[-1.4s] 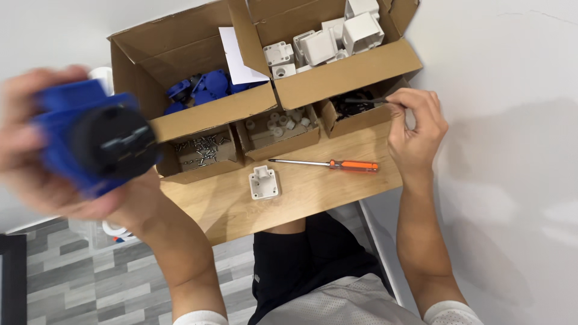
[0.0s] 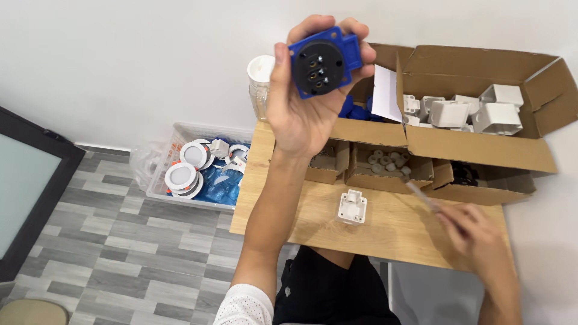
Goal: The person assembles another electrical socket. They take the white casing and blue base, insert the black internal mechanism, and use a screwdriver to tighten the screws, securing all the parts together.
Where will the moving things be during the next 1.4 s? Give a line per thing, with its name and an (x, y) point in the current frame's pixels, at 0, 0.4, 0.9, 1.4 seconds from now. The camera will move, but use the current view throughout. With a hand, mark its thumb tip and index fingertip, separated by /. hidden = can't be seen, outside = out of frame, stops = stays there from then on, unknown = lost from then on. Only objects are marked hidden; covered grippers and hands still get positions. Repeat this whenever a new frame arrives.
blue socket base with black mechanism: (323, 63) (350, 75) (355, 78) (366, 90)
orange-handled screwdriver: (437, 209) (511, 134) (427, 126) (431, 128)
left hand: (282, 48)/(331, 27) (315, 47)/(364, 50) (325, 46)/(360, 56) (344, 61)/(387, 68)
right hand: (438, 221)/(435, 204) (514, 146)/(518, 127) (426, 131)/(417, 127) (443, 127)/(418, 132)

